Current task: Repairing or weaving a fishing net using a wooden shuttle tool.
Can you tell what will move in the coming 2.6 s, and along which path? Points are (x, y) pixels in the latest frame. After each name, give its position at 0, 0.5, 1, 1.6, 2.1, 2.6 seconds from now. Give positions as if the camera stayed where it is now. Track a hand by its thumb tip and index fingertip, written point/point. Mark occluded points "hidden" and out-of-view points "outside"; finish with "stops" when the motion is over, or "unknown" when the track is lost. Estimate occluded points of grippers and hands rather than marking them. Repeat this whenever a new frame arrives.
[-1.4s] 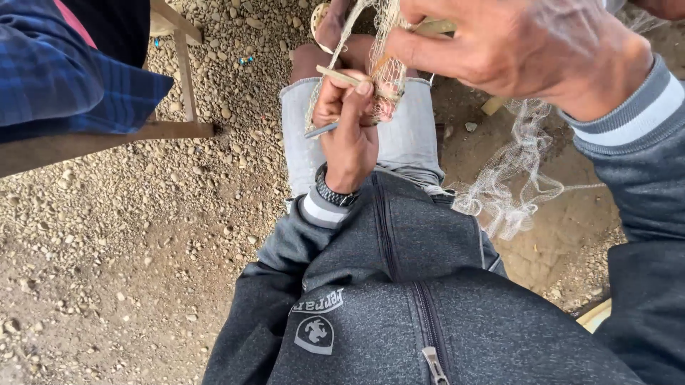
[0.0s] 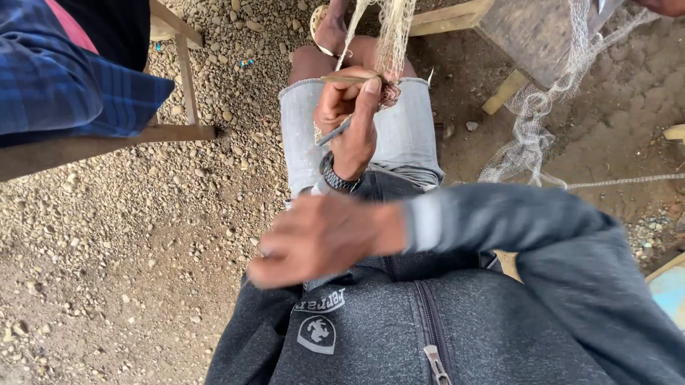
wooden netting shuttle: hidden hidden (260, 303) (266, 265) (406, 118) (398, 97)
cream fishing net: (393, 45) (383, 53) (382, 54) (392, 33) (389, 25) (393, 23)
flat wooden gauge stick: (347, 80) (340, 101) (341, 99) (344, 71) (341, 61) (348, 67)
small gray metal knife: (334, 133) (331, 149) (326, 149) (331, 129) (335, 123) (346, 126)
left hand: (370, 83)/(370, 87) (368, 97)/(363, 93) (360, 90)/(364, 83) (365, 75)/(367, 71) (359, 64)/(365, 68) (367, 72)/(371, 71)
right hand: (264, 240)/(275, 243) (261, 251)/(256, 264) (274, 277)/(259, 282) (294, 250)/(278, 248) (395, 103)/(397, 101) (387, 84)/(391, 80)

